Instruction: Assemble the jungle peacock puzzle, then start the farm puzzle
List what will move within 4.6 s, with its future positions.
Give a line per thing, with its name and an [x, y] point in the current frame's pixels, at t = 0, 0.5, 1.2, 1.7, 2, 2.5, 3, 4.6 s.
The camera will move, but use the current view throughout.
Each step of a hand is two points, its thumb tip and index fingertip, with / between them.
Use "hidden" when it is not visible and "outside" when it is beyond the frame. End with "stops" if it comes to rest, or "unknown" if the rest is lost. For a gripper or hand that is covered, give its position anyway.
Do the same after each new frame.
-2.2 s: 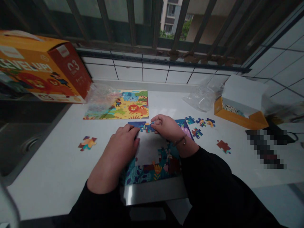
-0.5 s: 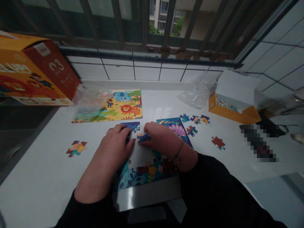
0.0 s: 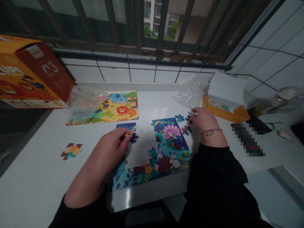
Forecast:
dark blue puzzle piece with orange patch: [132, 136] [122, 135] [125, 138] [126, 136] [127, 135] [129, 134] [136, 135] [122, 140]
puzzle piece with yellow moon: [200, 119] [203, 118] [138, 128] [138, 128] [136, 127] [139, 126] stops
left hand: [130, 136]/[130, 139] [119, 131]/[119, 137] [121, 135]/[122, 140] [120, 134]/[121, 139] [120, 135]/[122, 140] [124, 136]/[127, 130] [132, 138]/[136, 133] [120, 139]/[126, 142]
right hand: [191, 116]/[188, 113] [199, 121]/[201, 116] [139, 132]/[137, 130] [138, 131]/[138, 133] [138, 132]/[136, 132] [145, 122]/[139, 121] [173, 108]/[167, 105] [181, 121]/[183, 113]

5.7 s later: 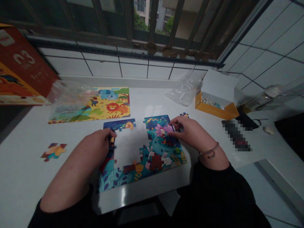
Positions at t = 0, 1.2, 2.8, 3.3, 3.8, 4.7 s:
blue and teal puzzle piece: [176, 127] [201, 123] hidden hidden hidden [200, 124]
orange and brown puzzle piece: [54, 152] [54, 152] hidden [67, 148] [94, 145] [148, 140]
right hand: [168, 133]/[169, 126] [209, 123]/[207, 123] [185, 124]/[182, 120] [183, 124]/[181, 122] [183, 124]/[181, 122] [152, 148]/[147, 137]

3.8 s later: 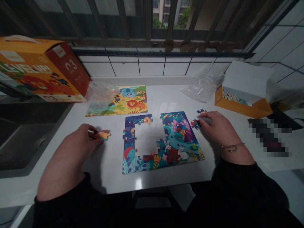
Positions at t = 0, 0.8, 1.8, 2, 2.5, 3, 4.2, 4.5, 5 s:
blue puzzle piece with red-orange markings: [196, 124] [196, 124] [196, 124] [196, 122] [203, 119] [191, 128] [162, 136] [162, 145] [160, 146]
orange and brown puzzle piece: [120, 134] [167, 131] [184, 129] stops
right hand: [200, 120]/[198, 118] [170, 139]/[165, 129] [209, 122]/[211, 122] [195, 125]/[199, 121] [204, 124]/[208, 122] [189, 131]/[191, 127] [180, 127]/[176, 126] [185, 119]/[177, 115] [181, 121]/[176, 118]

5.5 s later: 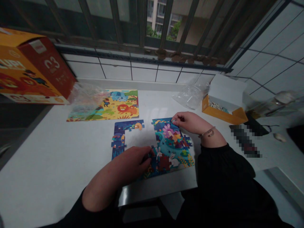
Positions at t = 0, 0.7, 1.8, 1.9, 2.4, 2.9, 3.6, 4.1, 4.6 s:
blue puzzle piece with red-orange markings: [153, 154] hidden hidden hidden hidden hidden [152, 142] [169, 131] [177, 128]
teal edge puzzle piece: [174, 122] [147, 123] [150, 123] [150, 124] [150, 123] [147, 123] stops
left hand: [149, 161]/[149, 164] [149, 161]/[149, 165] [150, 161]/[149, 163] [150, 161]/[149, 163] [150, 160]/[150, 163] [149, 159]/[152, 159] [148, 146]/[150, 132] [117, 149]/[113, 136] [118, 149]/[115, 140]
right hand: [173, 123]/[173, 124] [151, 121]/[148, 120] [147, 124]/[148, 122] [148, 124]/[149, 122] [150, 122]/[149, 121] [153, 121]/[149, 120] [154, 143]/[151, 136] [167, 127]/[168, 127] [175, 126]/[177, 126]

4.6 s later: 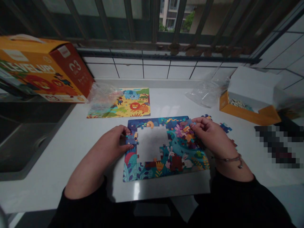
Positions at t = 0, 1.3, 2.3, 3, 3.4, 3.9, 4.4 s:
dark blue puzzle piece with orange patch: [131, 137] [148, 132] [153, 131] stops
blue puzzle piece with red-orange markings: [191, 126] hidden hidden [189, 130] [186, 128] [187, 129] [167, 135]
left hand: [131, 144]/[128, 136] [142, 133]/[143, 129] [146, 140]/[149, 131] [142, 135]/[142, 132] [140, 134]/[141, 132] [130, 131]/[134, 129] [141, 133]/[144, 132]
right hand: [189, 124]/[190, 124] [155, 136]/[154, 137] [175, 123]/[170, 124] [185, 132]/[187, 128] [184, 131]/[184, 124] [184, 132]/[184, 121] [171, 132]/[172, 130]

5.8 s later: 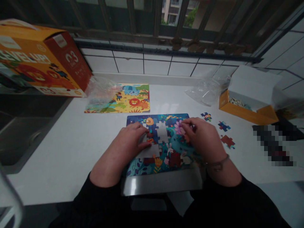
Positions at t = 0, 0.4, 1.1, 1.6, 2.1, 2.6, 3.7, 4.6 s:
orange and brown puzzle piece: hidden [188, 137] [188, 138] [186, 139] [185, 139] [177, 139] [161, 143] [153, 150]
right hand: [184, 126]/[182, 127] [199, 130]/[197, 132] [186, 141]/[185, 138] [187, 143]/[184, 138] [187, 145]/[182, 140] [178, 142]/[174, 138] [163, 148]/[157, 144] [153, 156]/[151, 147]

